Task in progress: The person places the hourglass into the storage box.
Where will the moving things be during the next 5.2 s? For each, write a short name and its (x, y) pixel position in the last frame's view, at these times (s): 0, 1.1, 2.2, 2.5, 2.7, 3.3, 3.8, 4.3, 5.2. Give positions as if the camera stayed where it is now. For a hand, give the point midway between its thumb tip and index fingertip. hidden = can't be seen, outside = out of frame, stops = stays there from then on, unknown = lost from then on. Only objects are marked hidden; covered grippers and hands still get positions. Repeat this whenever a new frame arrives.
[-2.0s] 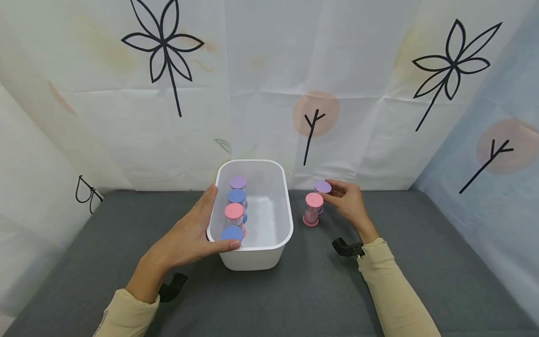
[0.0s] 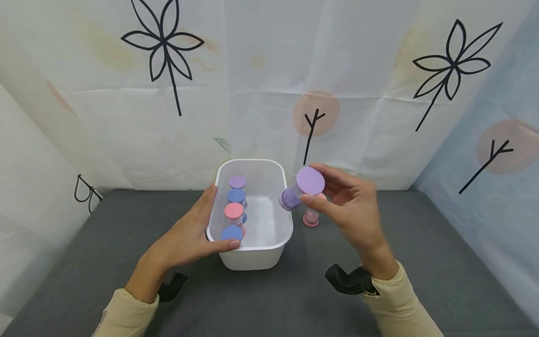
purple hourglass: (299, 191) (263, 224) (255, 232) stops
right hand: (306, 186) (257, 217) (248, 231) (248, 231) (248, 229) (253, 222) (277, 201) (313, 184) (313, 204)

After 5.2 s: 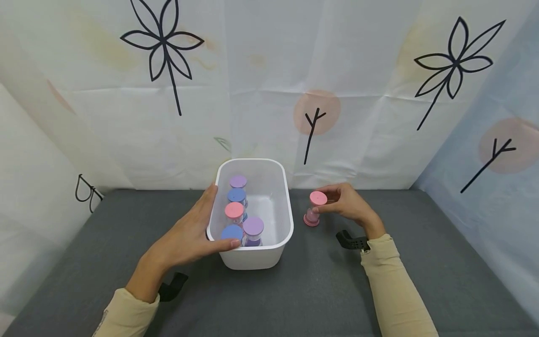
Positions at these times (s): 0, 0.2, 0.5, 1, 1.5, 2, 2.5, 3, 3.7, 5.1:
pink hourglass: (315, 209) (315, 209) (316, 201) (320, 181) (309, 180) (284, 175) (266, 190) (265, 197) (257, 203) (255, 208)
right hand: (313, 204) (313, 203) (314, 195) (321, 173) (311, 171) (281, 165) (256, 184) (252, 196) (251, 202) (249, 207)

